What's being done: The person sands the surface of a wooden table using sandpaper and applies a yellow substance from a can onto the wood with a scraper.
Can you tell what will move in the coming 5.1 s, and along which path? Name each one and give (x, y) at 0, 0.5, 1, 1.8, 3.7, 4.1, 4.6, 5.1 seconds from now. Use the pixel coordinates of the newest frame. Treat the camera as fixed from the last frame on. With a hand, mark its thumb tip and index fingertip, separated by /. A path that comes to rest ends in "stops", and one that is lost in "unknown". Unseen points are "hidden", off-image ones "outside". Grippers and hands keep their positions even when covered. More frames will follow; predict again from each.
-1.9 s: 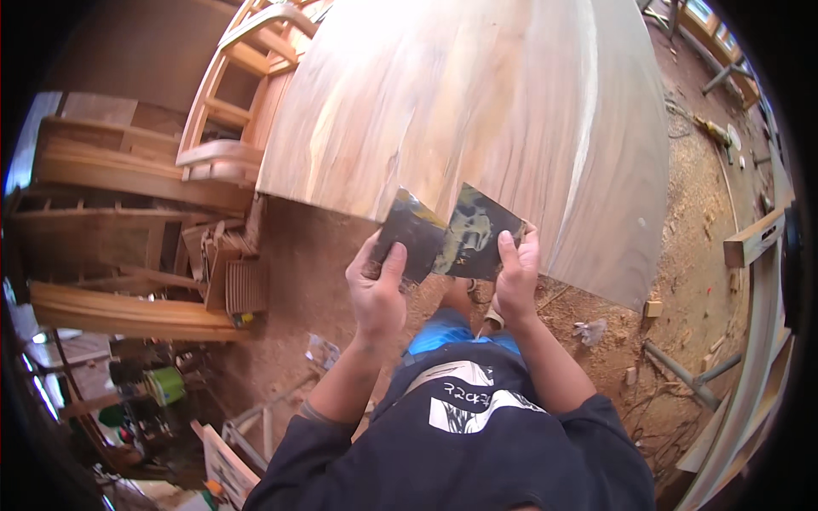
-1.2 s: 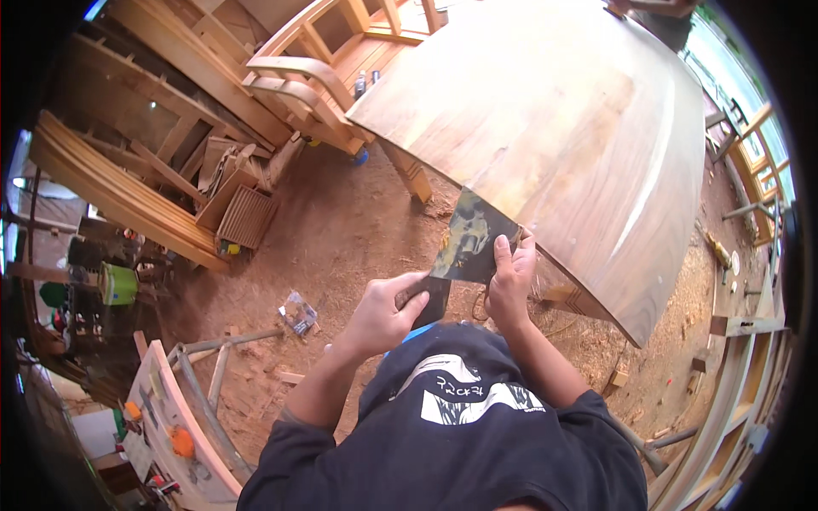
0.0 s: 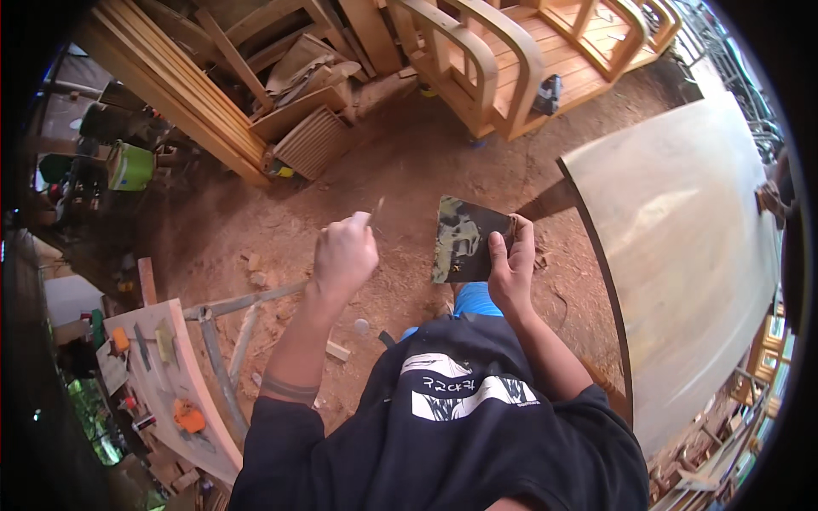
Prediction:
dark metal scraper, mostly clean: (374, 215) (381, 115) (438, 14) (485, 0) (602, 0) (577, 17) outside (466, 0)
dark metal scraper smeared with yellow putty: (470, 240) (464, 124) (488, 61) (492, 5) (608, 4) (582, 22) outside (476, 6)
yellow putty can: hidden hidden (615, 21) (615, 21) (665, 55) (685, 25) (666, 181) (659, 190)
round metal can lid: hidden hidden hidden hidden (673, 58) (693, 29) (668, 188) (671, 193)
flat wooden stirring stick: hidden hidden hidden hidden (673, 59) (691, 29) (673, 191) (671, 195)
left hand: (373, 234)/(372, 223) (382, 114)/(377, 108) (434, 7)/(429, 9) outside outside (579, 4)/(578, 6) outside outside
right hand: (494, 225)/(499, 212) (482, 116)/(488, 107) (506, 62)/(512, 62) (527, 29)/(526, 40) (663, 55)/(682, 65) (678, 27)/(707, 38) (654, 178)/(691, 199) (655, 172)/(691, 203)

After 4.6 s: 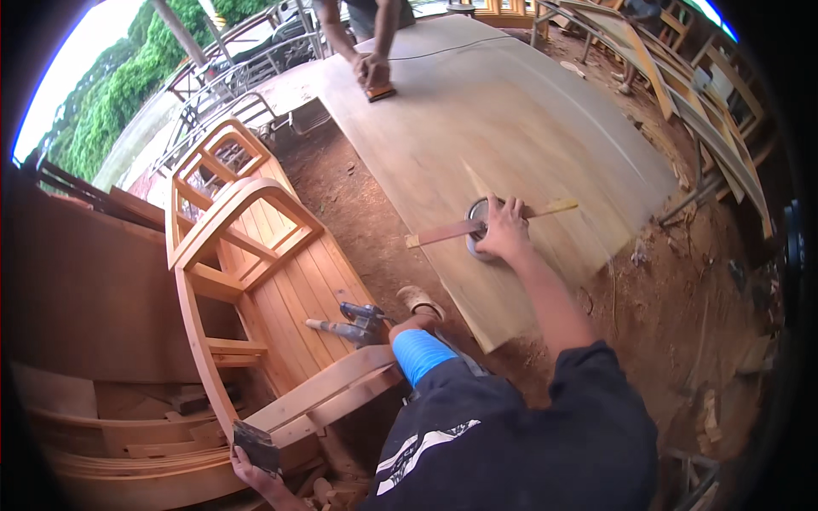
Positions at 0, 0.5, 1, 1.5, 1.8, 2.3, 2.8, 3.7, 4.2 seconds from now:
dark metal scraper, mostly clean: (256, 448) (303, 438) (384, 443) (465, 401) (462, 396) (490, 353) (534, 273) (636, 222) (612, 228)
dark metal scraper smeared with yellow putty: (258, 441) (308, 428) (383, 427) (463, 386) (461, 381) (495, 340) (553, 244) (631, 204) (595, 216)
yellow putty can: (487, 234) (495, 242) (497, 242) (508, 227) stops
round metal can lid: (487, 226) (492, 223) (488, 228) (474, 227) (486, 202) (541, 222) (547, 220) stops
flat wooden stirring stick: (492, 222) (496, 224) (497, 226) (501, 220) (512, 197) (530, 208) (560, 206) (538, 225) (530, 179)
left hand: (235, 441)/(237, 430) (278, 434)/(279, 423) (361, 440)/(363, 432) (447, 393)/(443, 382) (444, 391)/(433, 383) (462, 346)/(450, 343) (504, 261)/(501, 272) (537, 222)/(516, 229) (529, 222)/(516, 225)
right hand: (479, 243)/(493, 193) (475, 244)/(494, 192) (476, 248)/(493, 200) (481, 253)/(477, 201) (492, 227)/(490, 184) (525, 211)/(544, 189) (567, 245)/(558, 247) (637, 218)/(631, 208) (609, 222)/(595, 213)

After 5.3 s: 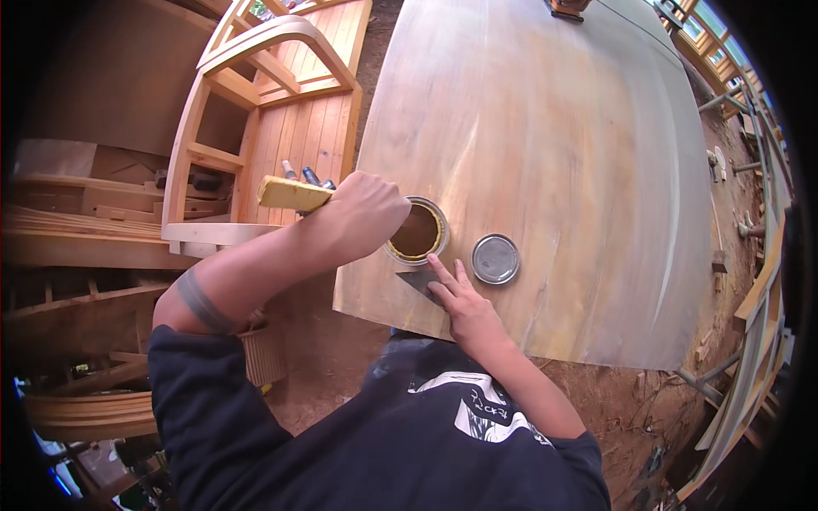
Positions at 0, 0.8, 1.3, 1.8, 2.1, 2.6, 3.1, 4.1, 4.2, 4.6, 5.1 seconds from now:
dark metal scraper, mostly clean: (428, 286) (428, 286) (426, 284) (496, 308) (489, 312) (491, 292) (515, 324) (558, 358) (558, 358) (565, 350) (566, 350)
dark metal scraper smeared with yellow putty: (418, 280) (418, 280) (415, 277) (485, 277) (484, 268) (475, 250) (492, 281) (547, 324) (546, 323) (561, 309) (561, 308)
flat wooden stirring stick: (345, 204) (345, 196) (335, 193) (316, 264) (341, 278) (340, 279) (355, 289) (421, 304) (444, 306) (453, 335) (431, 329)
left hand: (381, 213)/(376, 217) (375, 204)/(373, 206) (357, 201)/(357, 199) (311, 269)/(306, 261) (327, 290)/(323, 280) (321, 298)/(323, 277) (306, 292)/(325, 264) (321, 299)/(375, 263) (346, 295)/(399, 264) (336, 291)/(390, 310) (369, 316)/(397, 285)
right hand: (457, 305)/(436, 285) (457, 306)/(440, 288) (459, 305)/(439, 287) (497, 301)/(501, 272) (502, 300)/(496, 271) (503, 281)/(487, 234) (530, 320)/(505, 239) (580, 354)/(551, 267) (580, 354)/(549, 266) (593, 345)/(559, 256) (593, 344)/(558, 257)

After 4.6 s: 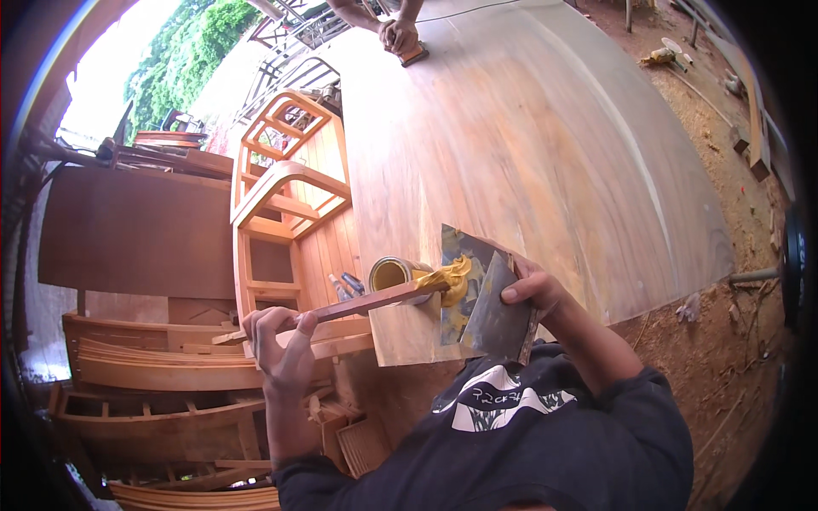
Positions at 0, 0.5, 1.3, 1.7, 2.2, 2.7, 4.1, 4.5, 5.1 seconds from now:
dark metal scraper, mostly clean: (500, 312) (501, 311) (509, 315) (517, 321) (518, 321) (510, 321) (566, 318) (585, 317) (582, 322)
dark metal scraper smeared with yellow putty: (472, 281) (470, 281) (477, 291) (481, 303) (480, 301) (473, 306) (557, 278) (583, 274) (580, 283)
flat wooden stirring stick: (339, 309) (363, 323) (348, 334) (347, 332) (326, 328) (319, 337) (283, 303) (368, 286) (469, 259)
left hand: (305, 314)/(311, 307) (343, 333)/(351, 309) (318, 344)/(329, 322) (303, 342)/(316, 315) (289, 336)/(307, 307) (293, 343)/(306, 318) (309, 286)/(305, 290) (361, 304)/(361, 292) (483, 278)/(462, 259)
right hand: (510, 295)/(461, 246) (510, 294)/(460, 247) (518, 301)/(471, 256) (523, 306)/(473, 265) (525, 307)/(480, 269) (515, 310)/(471, 274) (574, 313)/(579, 272) (592, 312)/(601, 277) (588, 320)/(600, 282)

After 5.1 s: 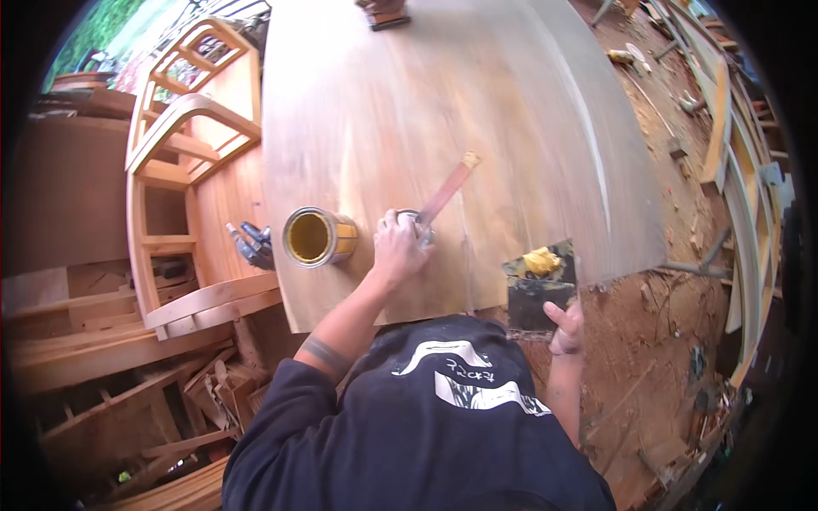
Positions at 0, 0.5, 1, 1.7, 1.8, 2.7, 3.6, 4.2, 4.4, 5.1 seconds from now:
dark metal scraper, mostly clean: (539, 307) (538, 300) (536, 303) (531, 300) (534, 296) (621, 264) (510, 30) (547, 391) (529, 172) (591, 246)
dark metal scraper smeared with yellow putty: (541, 267) (539, 260) (533, 263) (549, 260) (556, 257) (655, 287) (679, 246) (669, 239) (678, 244) (684, 305)
round metal can lid: (410, 229) (325, 243) (335, 241) (324, 253) stops
flat wooden stirring stick: (417, 224) (325, 243) (339, 240) (334, 247) stops
left hand: (428, 245)/(405, 220) (346, 256)/(309, 238) (364, 249)/(309, 208) (465, 285)/(446, 245) (508, 306)/(492, 283) (624, 260)/(619, 242) (501, 27)/(509, 30) (552, 398)/(553, 380) (530, 173)/(528, 157) (608, 58)/(608, 60)
right hand: (548, 306)/(559, 268) (547, 298)/(559, 258) (545, 300)/(548, 263) (546, 300)/(552, 268) (550, 297)/(554, 268) (656, 302)/(659, 284) (688, 251)/(680, 235) (678, 244)/(668, 228) (687, 255)/(679, 237) (689, 342)/(690, 330)

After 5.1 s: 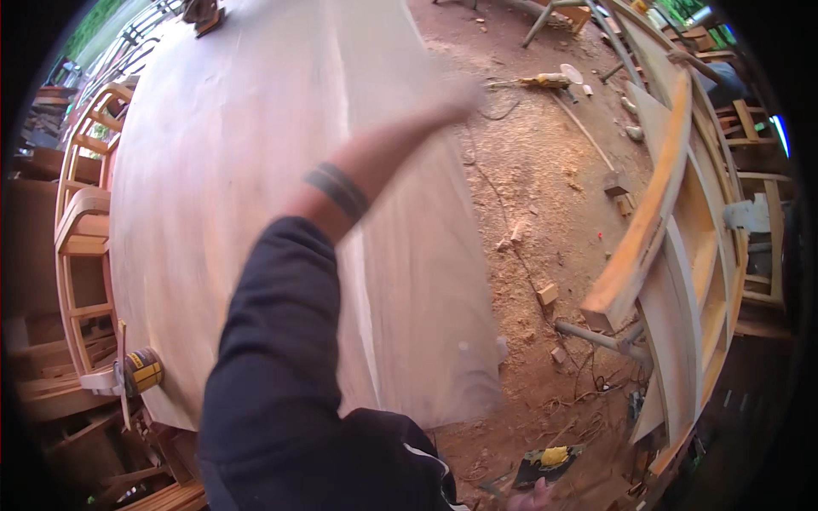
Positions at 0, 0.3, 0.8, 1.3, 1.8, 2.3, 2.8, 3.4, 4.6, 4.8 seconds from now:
dark metal scraper, mostly clean: (358, 378) (377, 422) (408, 482) (376, 464) (307, 473) (253, 459) (309, 488) outside outside outside
dark metal scraper smeared with yellow putty: (547, 465) outside (475, 492) (402, 460) (313, 467) (259, 455) (323, 493) outside outside outside
blue electric blower: (186, 282) (186, 282) (186, 282) (186, 282) (195, 276) (209, 281) (198, 348) (186, 460) (244, 319) (257, 232)
left hand: (524, 155)/(526, 159) (536, 313)/(539, 313) (391, 483)/(406, 470) (263, 475)/(273, 451) (195, 266)/(193, 269) (214, 280)/(215, 281) (198, 361)/(199, 351) (181, 470)/(186, 457) (273, 282)/(272, 290) (293, 182)/(286, 192)
right hand: (530, 509)/(548, 493) outside/(536, 510) (463, 505)/(482, 490) (379, 473)/(397, 458) (305, 474)/(314, 460) (246, 460)/(268, 454) (308, 495)/(325, 484) outside outside outside

